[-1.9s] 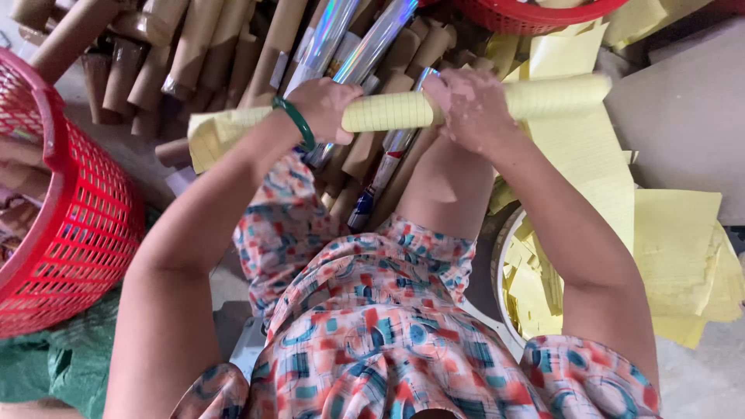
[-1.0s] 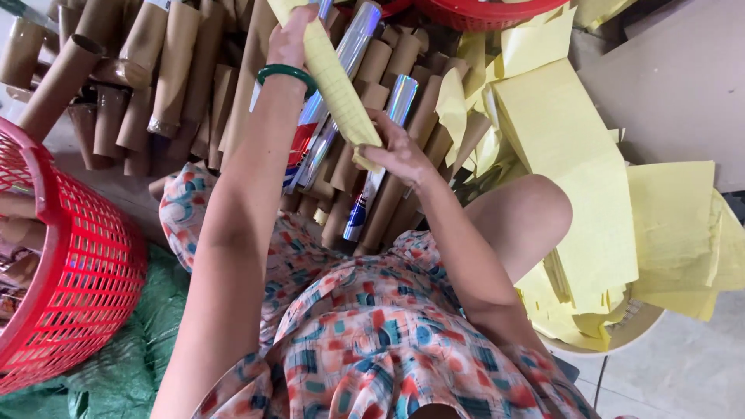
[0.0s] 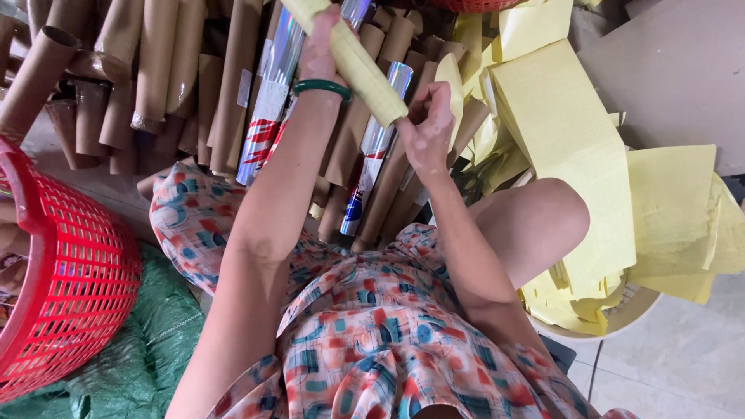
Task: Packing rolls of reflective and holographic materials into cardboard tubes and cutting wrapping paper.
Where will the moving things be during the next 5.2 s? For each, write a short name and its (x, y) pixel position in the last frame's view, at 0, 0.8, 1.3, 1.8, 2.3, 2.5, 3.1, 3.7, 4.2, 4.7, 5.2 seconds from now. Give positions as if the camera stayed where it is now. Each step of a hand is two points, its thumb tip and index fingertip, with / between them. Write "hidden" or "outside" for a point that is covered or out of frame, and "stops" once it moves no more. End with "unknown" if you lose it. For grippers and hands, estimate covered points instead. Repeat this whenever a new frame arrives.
rolled yellow paper: (340, 44) (315, 56) (357, 56) (371, 71) (412, 80) (365, 80) (340, 81) (388, 75) (391, 106) (372, 156) (377, 141)
long cardboard tube with white label: (393, 169) (393, 169) (377, 180) (370, 193) (368, 200) (371, 203) (361, 201) (368, 196) (375, 191) (365, 177) (372, 171)
left hand: (328, 5)/(336, 16) (335, 51)/(322, 47) outside (388, 86)/(396, 46) (409, 147)/(427, 86) (394, 112)/(395, 88) (373, 137)/(369, 119) (396, 127)/(396, 95) (396, 191)/(377, 126) (389, 179)/(359, 130) (384, 166)/(367, 141)
right hand: (397, 112)/(421, 99) (421, 80)/(437, 66) (383, 162)/(389, 89) (381, 189)/(367, 122) (371, 187)/(368, 147) (371, 193)/(356, 160) (362, 184)/(355, 141) (390, 183)/(383, 140) (399, 117)/(431, 37) (391, 178)/(390, 148) (388, 163)/(389, 133)

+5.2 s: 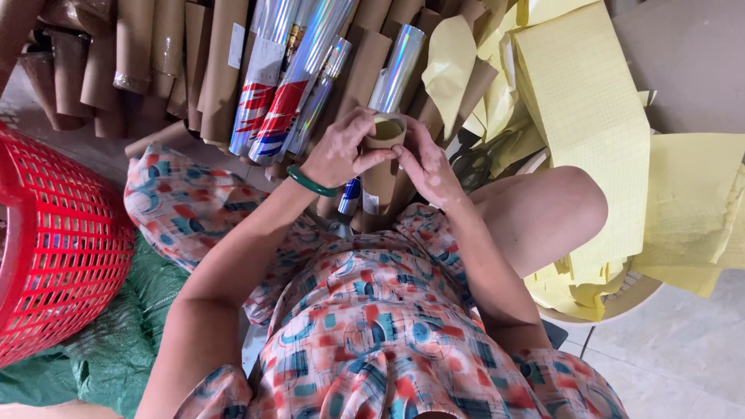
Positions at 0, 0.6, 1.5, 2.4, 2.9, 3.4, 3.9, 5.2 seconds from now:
long cardboard tube with white label: (380, 172) (451, 102) (416, 116) stops
short brown cardboard tube: (361, 79) (361, 79) (361, 79) (355, 88) (382, 105) (408, 103) (399, 106) (380, 130)
left hand: (392, 157)/(374, 129) (452, 99)/(432, 30) (378, 145)/(366, 120) (358, 139)/(334, 108) (383, 150)/(366, 113) (314, 113)/(300, 82) (291, 104)/(279, 64) (303, 95)/(289, 56)
right hand: (396, 153)/(399, 120) (442, 96)/(480, 62) (403, 143)/(400, 109) (380, 127)/(397, 102) (391, 111)/(399, 99) (400, 105)/(431, 98) (389, 110)/(423, 101) (362, 142)/(384, 120)

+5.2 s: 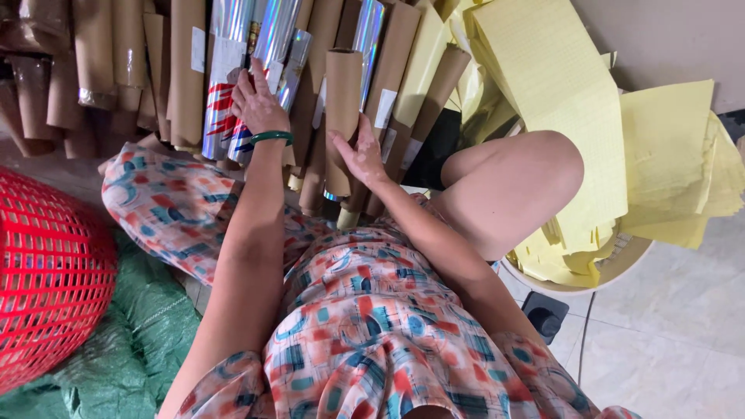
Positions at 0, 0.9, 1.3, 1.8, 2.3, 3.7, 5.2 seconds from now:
short brown cardboard tube: (341, 119) (371, 105) (414, 107) (400, 107) (414, 99) (475, 65) (477, 73)
small holographic film roll: (292, 76) (292, 76) (287, 75) (311, 103) (330, 127) hidden (361, 136)
left hand: (272, 97)/(253, 59) (283, 114)/(270, 91) (292, 112)/(281, 84) (324, 136)/(294, 105) (354, 141)/(314, 107) (396, 164)/(402, 132) (328, 84)/(326, 85)
right hand: (332, 137)/(352, 113) (358, 111)/(384, 97) (405, 115)/(418, 103) (392, 108)/(409, 98) (405, 100)/(424, 92) (459, 80)/(482, 62) (468, 78)/(495, 62)

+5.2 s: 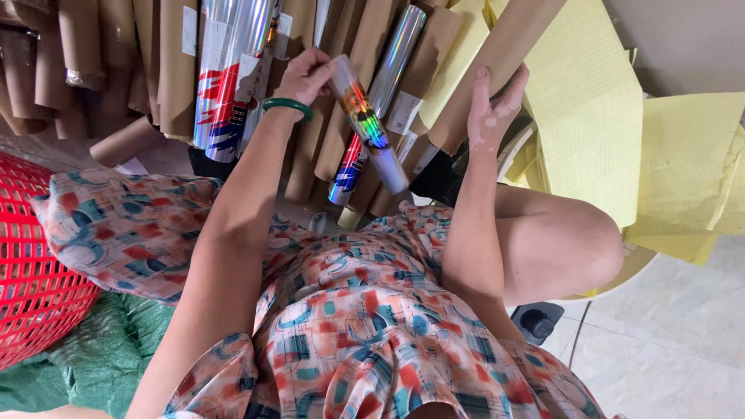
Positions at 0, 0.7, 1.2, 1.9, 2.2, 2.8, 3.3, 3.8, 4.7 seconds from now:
short brown cardboard tube: (495, 64) (409, 79) (434, 71) hidden hidden hidden hidden hidden hidden
small holographic film roll: (368, 125) (313, 98) (343, 75) outside outside outside stops
left hand: (336, 67)/(333, 68) (348, 52)/(320, 24) outside (336, 112)/(322, 95) (312, 168)/(309, 164) (352, 93)/(349, 51) (341, 97)/(344, 62) (345, 193)/(352, 147) (321, 139)/(327, 130)
right hand: (485, 68)/(514, 52) (392, 90)/(424, 66) (370, 110)/(369, 90) outside outside outside (376, 61)/(378, 41) (360, 90)/(361, 78) (354, 94)/(354, 82)

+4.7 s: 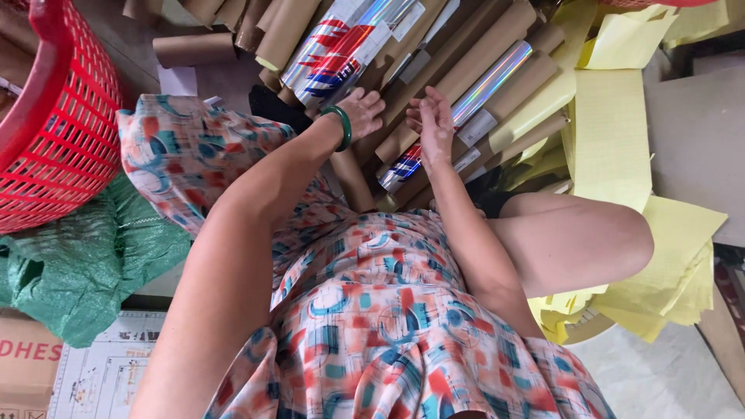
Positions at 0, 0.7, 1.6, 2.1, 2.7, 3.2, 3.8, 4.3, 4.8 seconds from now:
large holographic roll with red and blue label: (353, 44) (353, 44) (353, 44) (353, 44) (353, 36) (413, 55) (408, 50) (407, 46) (395, 43)
plain brown cardboard tube: (349, 177) (342, 158) (362, 146) (414, 90) (429, 97) hidden hidden hidden hidden
left hand: (367, 127)/(374, 121) (359, 150)/(366, 149) (348, 139)/(360, 134) (412, 104)/(395, 77) (340, 76)/(328, 30) (410, 90)/(397, 52) (409, 88)/(396, 52) (410, 84)/(394, 52) (399, 68)/(389, 41)
right hand: (424, 100)/(426, 89) (425, 99)/(427, 87) (431, 94)/(434, 83) (433, 94)/(447, 79) (410, 97)/(432, 88) (407, 101)/(408, 88) (380, 116)/(393, 99) (380, 116)/(397, 97) (376, 120)/(386, 102)

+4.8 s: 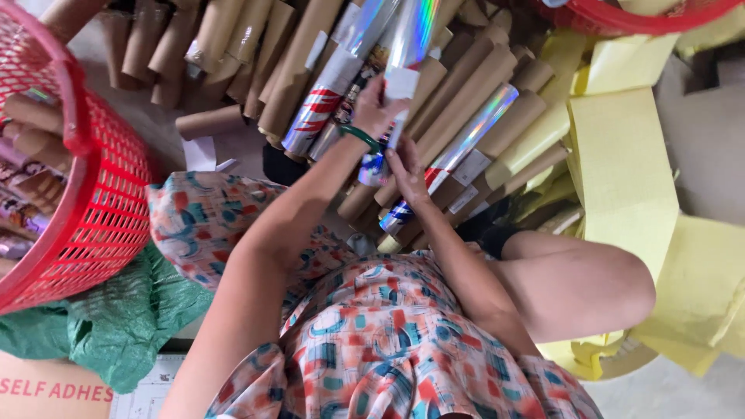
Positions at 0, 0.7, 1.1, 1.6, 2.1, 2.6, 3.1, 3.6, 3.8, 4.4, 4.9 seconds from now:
large holographic roll with red and blue label: (402, 79) (410, 109) (429, 122) (479, 139) (495, 140) (469, 133) (420, 127) (405, 125) stops
long brown cardboard tube: (456, 116) (456, 116) (456, 116) (456, 116) (476, 115) (440, 119) (462, 114) (471, 120) (474, 124) (490, 127) (472, 119)
holographic roll with cartoon print: (355, 93) (355, 93) (355, 93) (355, 93) (355, 93) (355, 93) (355, 93) (373, 69) (388, 78) (431, 108) (441, 100)
left hand: (408, 100)/(397, 77) (403, 136)/(393, 109) (418, 151)/(412, 127) (409, 141)/(406, 128) (419, 178)/(407, 141) (403, 152)/(392, 127) (385, 126)/(380, 113) (355, 114)/(341, 84) (371, 109)/(360, 82) (414, 126)/(415, 113) (419, 135)/(408, 107)
right hand: (390, 150)/(398, 133) (443, 141)/(445, 132) (425, 141)/(422, 133) (471, 140)/(475, 137) (484, 139)/(501, 139) (457, 132)/(474, 133) (426, 124)/(449, 109) (433, 140)/(449, 128) (440, 141)/(452, 128) (454, 140)/(454, 126) (440, 139)/(463, 129)

